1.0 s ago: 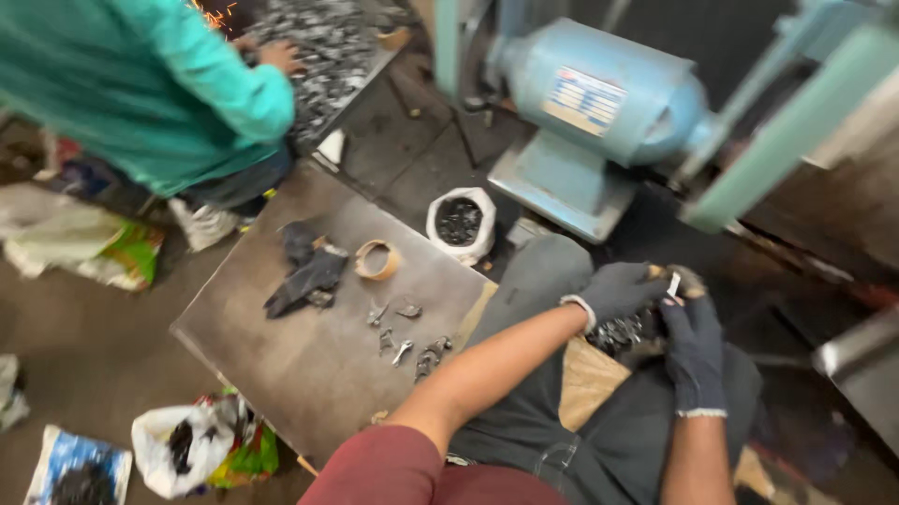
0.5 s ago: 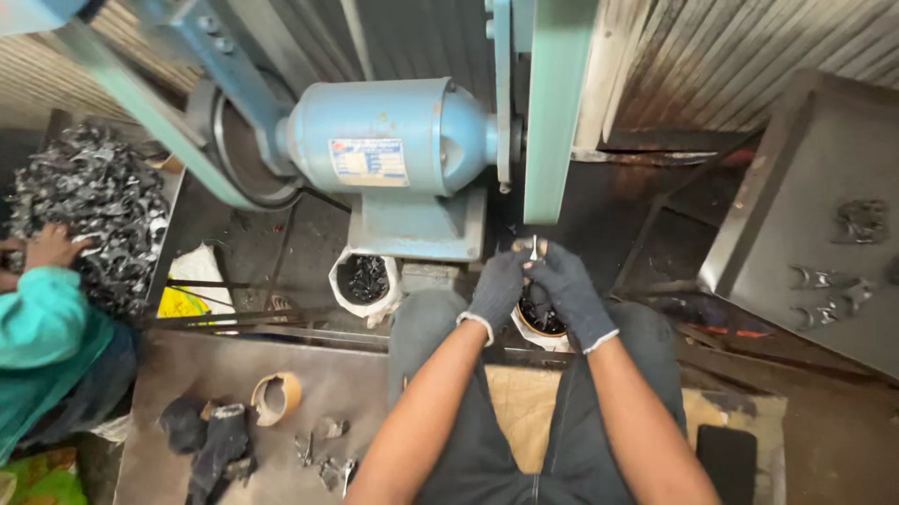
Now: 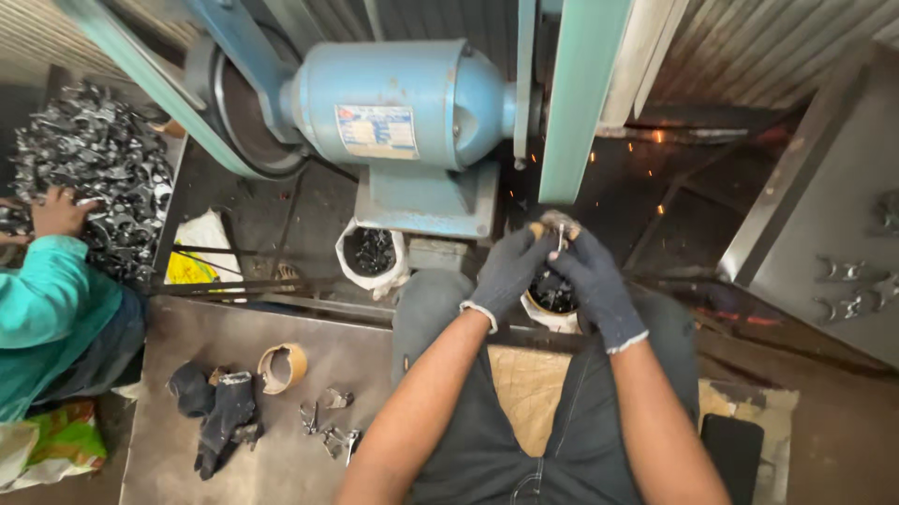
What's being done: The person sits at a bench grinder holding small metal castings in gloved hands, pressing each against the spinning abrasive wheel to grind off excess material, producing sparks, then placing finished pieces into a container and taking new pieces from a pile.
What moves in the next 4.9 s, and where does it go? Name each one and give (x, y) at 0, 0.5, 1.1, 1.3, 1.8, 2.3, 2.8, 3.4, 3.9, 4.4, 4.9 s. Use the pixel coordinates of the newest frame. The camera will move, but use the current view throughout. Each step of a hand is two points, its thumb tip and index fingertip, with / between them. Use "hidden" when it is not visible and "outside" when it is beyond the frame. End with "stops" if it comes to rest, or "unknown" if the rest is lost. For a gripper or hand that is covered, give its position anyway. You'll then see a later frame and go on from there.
small metal casting with shiny edge: (559, 238) (554, 223) (549, 218) (563, 232) (574, 206) hidden hidden hidden hidden hidden hidden
forked metal casting: (843, 269) (843, 269) (843, 269) (843, 269) (843, 269) (843, 269) (738, 241) (587, 263) (546, 212) (559, 218) (572, 211)
left hand: (548, 241)/(548, 243) (546, 224)/(541, 229) (542, 222)/(549, 231) (550, 232)/(542, 241) (566, 226)/(571, 230) (565, 262)/(556, 248) (603, 276)/(605, 280) (573, 264)/(575, 229) (527, 218)/(521, 233) (551, 221)/(550, 240) (567, 218)/(565, 229)
right hand: (554, 255)/(549, 222) (546, 248)/(545, 218) (544, 228)/(541, 222) (556, 248)/(557, 222) (588, 199)/(592, 179) (755, 241)/(789, 228) (731, 242)/(740, 224) (591, 264)/(582, 255) (546, 221)/(545, 218) (570, 224)/(572, 223) (585, 220)/(583, 212)

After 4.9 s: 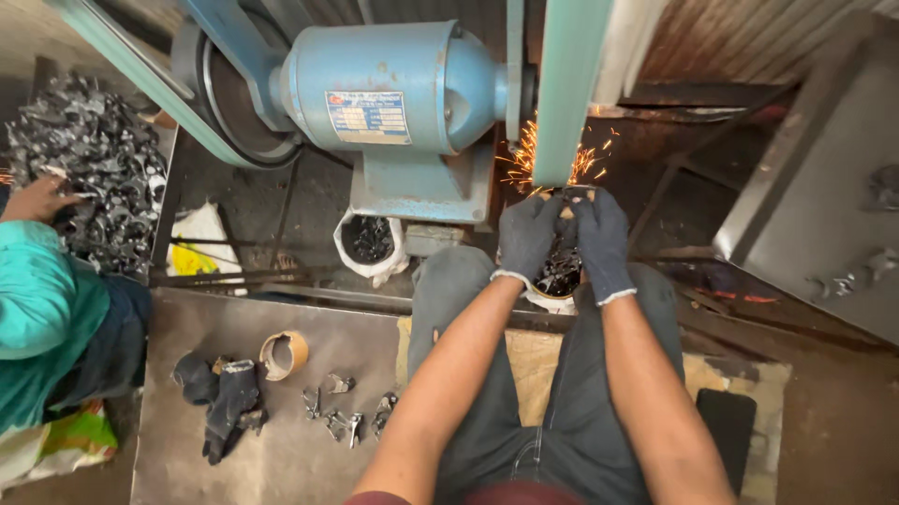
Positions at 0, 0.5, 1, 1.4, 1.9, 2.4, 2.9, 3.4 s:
forked metal casting: (567, 194) (581, 239) (584, 246) (573, 217) (564, 196) (588, 227) (570, 231) (553, 211)
left hand: (562, 200)/(560, 212) (566, 235)/(579, 223) (565, 240)/(577, 226) (553, 224)/(545, 225) (557, 202)/(549, 222) (571, 239)/(560, 234) (557, 231)/(559, 219) (542, 215)/(537, 222)
right hand: (581, 202)/(578, 194) (588, 250)/(599, 242) (596, 262)/(599, 249) (578, 232)/(573, 222) (578, 205)/(572, 200) (589, 230)/(603, 211) (575, 244)/(593, 250) (562, 226)/(566, 229)

